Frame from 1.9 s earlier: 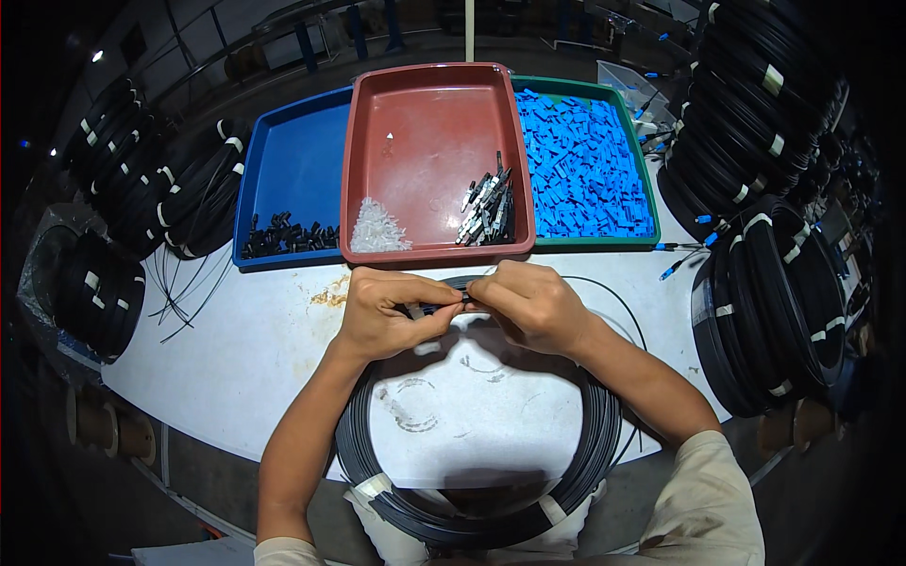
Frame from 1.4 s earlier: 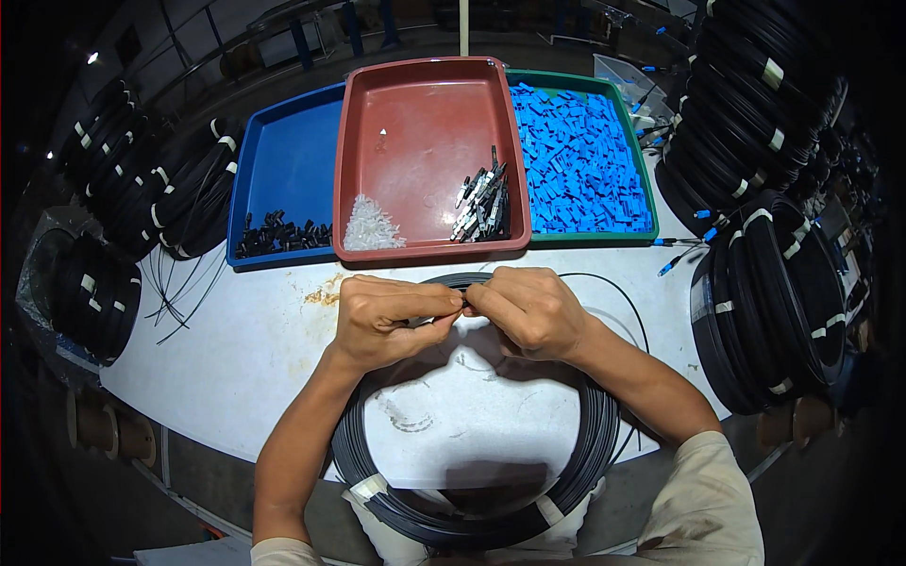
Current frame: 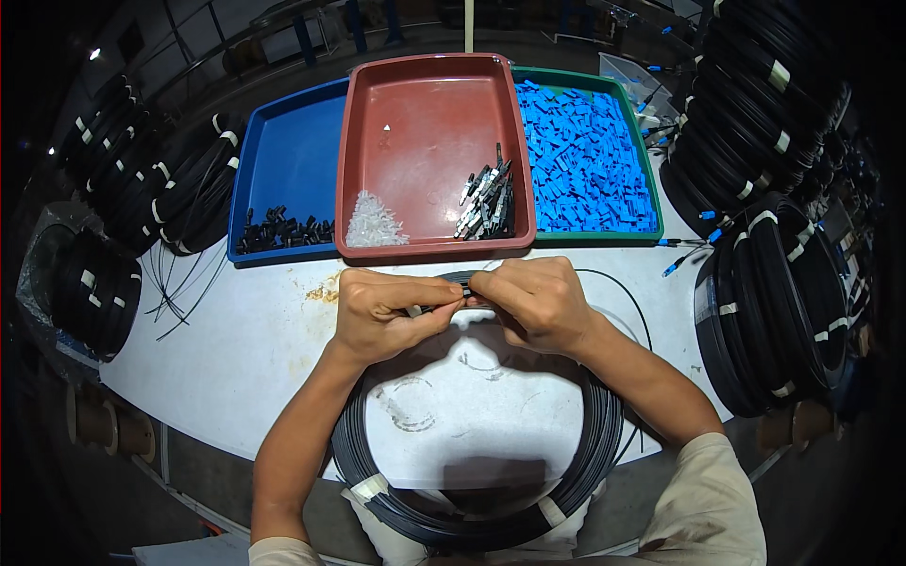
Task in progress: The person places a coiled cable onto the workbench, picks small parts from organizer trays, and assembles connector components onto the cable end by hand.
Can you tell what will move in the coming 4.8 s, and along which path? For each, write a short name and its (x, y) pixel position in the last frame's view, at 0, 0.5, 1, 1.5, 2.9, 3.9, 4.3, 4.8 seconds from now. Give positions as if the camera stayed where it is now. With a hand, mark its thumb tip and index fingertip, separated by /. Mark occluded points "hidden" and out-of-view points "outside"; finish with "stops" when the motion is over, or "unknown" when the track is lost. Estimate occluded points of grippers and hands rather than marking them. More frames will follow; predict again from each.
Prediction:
blue and black cable connector: (457, 296) (448, 297) (459, 299) (463, 301) (459, 296) (440, 301) (439, 300) (458, 296)

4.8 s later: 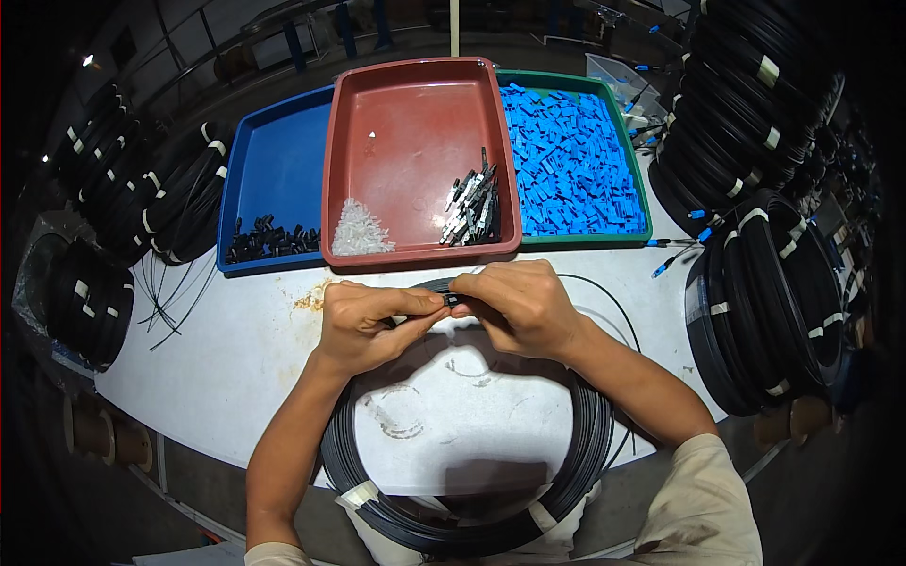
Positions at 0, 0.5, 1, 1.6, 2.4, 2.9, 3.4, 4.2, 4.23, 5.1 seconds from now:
blue and black cable connector: (443, 303) (449, 305) (437, 305) (442, 305) (445, 305) (423, 309) (443, 302) stops

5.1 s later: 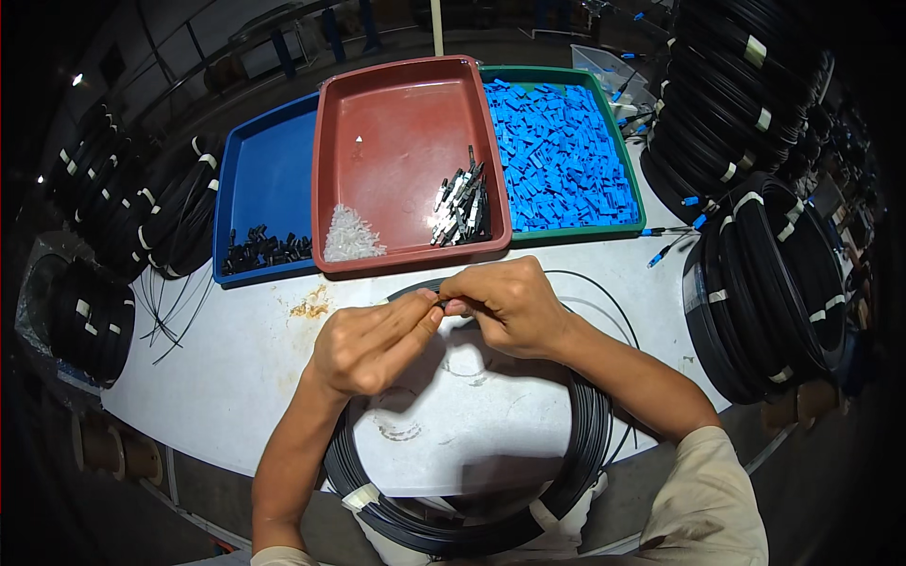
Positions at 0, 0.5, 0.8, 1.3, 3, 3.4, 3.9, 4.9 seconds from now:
right hand: (453, 317)/(449, 295) (456, 313)/(450, 297) (455, 310)/(450, 294) (455, 309)/(449, 293) (460, 302)/(448, 292) (461, 304)/(452, 292) (450, 305)/(447, 292) (462, 301)/(456, 288)

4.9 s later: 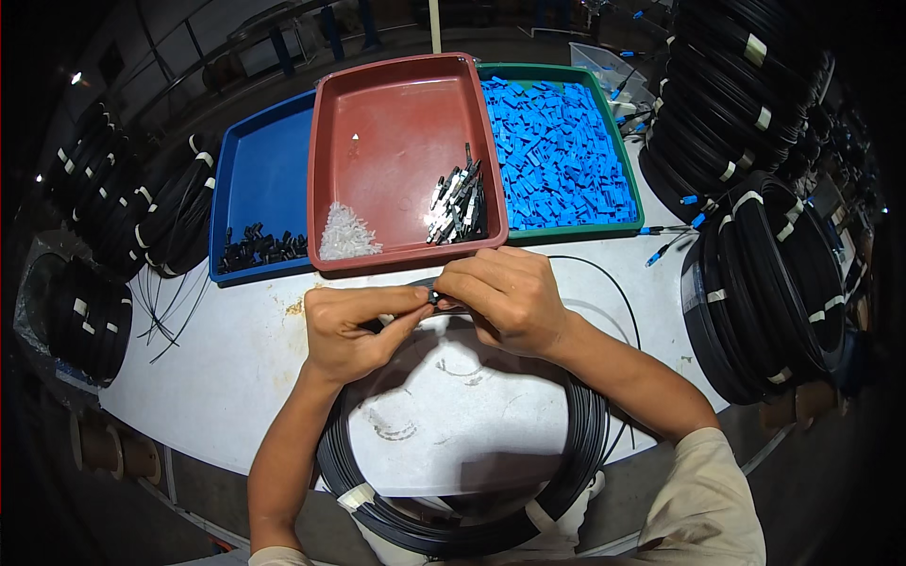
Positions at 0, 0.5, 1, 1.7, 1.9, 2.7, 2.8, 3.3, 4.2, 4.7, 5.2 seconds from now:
blue and black cable connector: (428, 299) (417, 306) (412, 306) (410, 300) (410, 302) (413, 304) (411, 300) (433, 304) (431, 307) (412, 303) (414, 274)
left hand: (426, 311)/(424, 293) (415, 309)/(418, 271) (425, 307)/(365, 215) (417, 305)/(373, 218) (416, 307)/(374, 220) (420, 305)/(391, 230) (422, 304)/(391, 227) (428, 314)/(431, 291) (424, 321)/(421, 318) (425, 309)/(391, 234) (378, 355)/(334, 256)
right hand: (457, 300)/(450, 287) (448, 296)/(448, 282) (448, 294)/(448, 280) (448, 292)/(452, 280) (448, 293)/(452, 283) (448, 293)/(452, 283) (450, 292)/(454, 282) (450, 299)/(451, 290) (454, 305)/(445, 294) (449, 291)/(440, 261) (470, 264)/(457, 243)

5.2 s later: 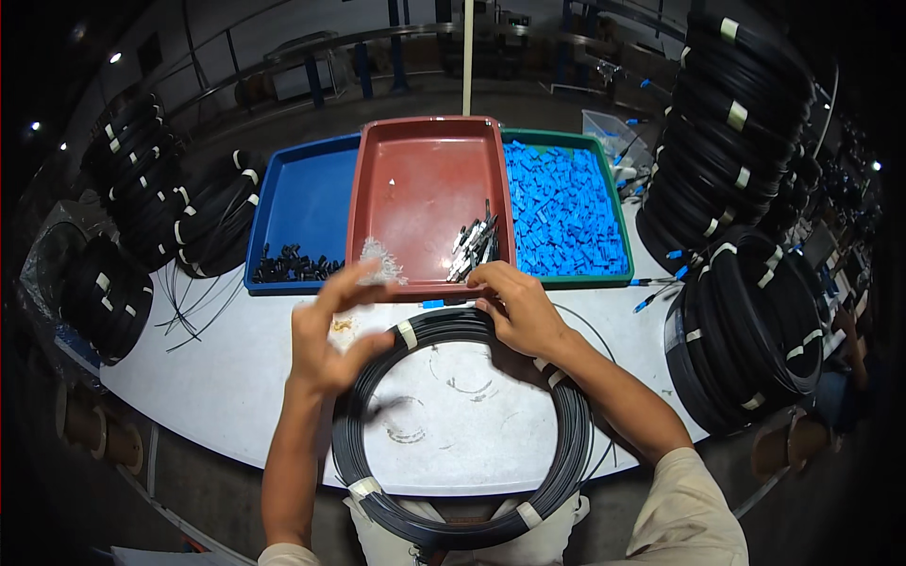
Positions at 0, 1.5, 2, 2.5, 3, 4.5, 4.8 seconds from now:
coiled black cable with tape bands: (462, 427) (460, 435) (478, 448) (497, 470) (352, 403) (425, 457) (428, 454)
blue and black cable connector: (435, 303) (644, 294) (644, 294) (472, 340) (466, 344) hidden (582, 438)
left hand: (405, 360)/(378, 277) (440, 511)/(471, 494) (468, 553)/(496, 523) outside/(281, 471) (274, 475)/(235, 398) (343, 522)/(364, 514) (350, 514)/(335, 493)
right hand: (481, 300)/(473, 281) (574, 317)/(560, 298) (642, 443)/(636, 432) (629, 437)/(618, 401) (498, 409)/(567, 352) (528, 316)/(520, 268) (548, 320)/(544, 283)

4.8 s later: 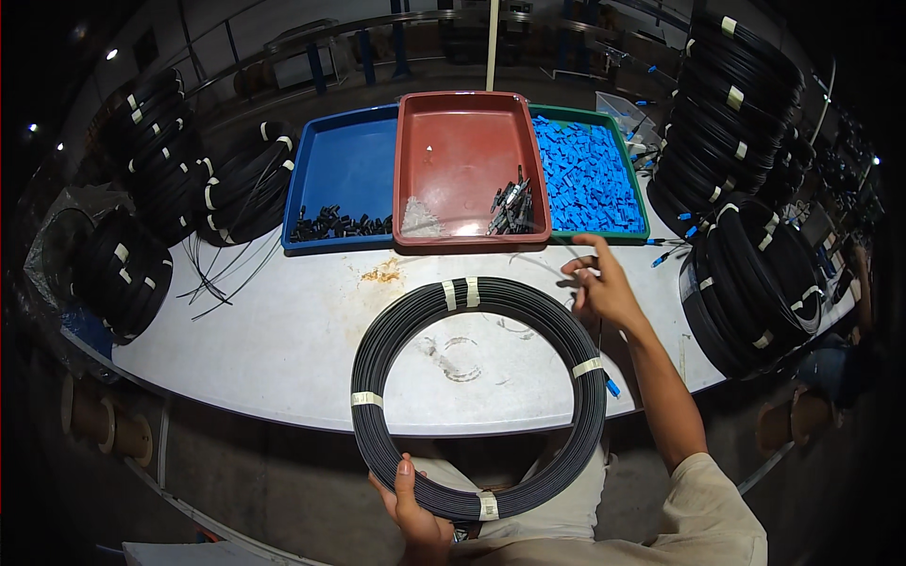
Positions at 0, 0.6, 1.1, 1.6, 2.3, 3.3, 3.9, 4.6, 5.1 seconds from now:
coiled black cable with tape bands: (478, 398) (483, 398) (480, 395) (489, 386) (496, 382) (481, 365) stops
left hand: (402, 467)/(381, 450) (407, 472)/(330, 444) (417, 473)/(371, 418) (396, 425)/(402, 367) (404, 391)/(429, 348) (317, 214)/(324, 208) (315, 224)/(319, 216) (293, 223)/(304, 215) (291, 226)/(303, 218)
right hand: (578, 272)/(573, 239) (576, 124)/(578, 121) (454, 156)/(456, 150) (437, 229)/(438, 222) (468, 249)/(468, 246) (490, 273)/(477, 272) stops

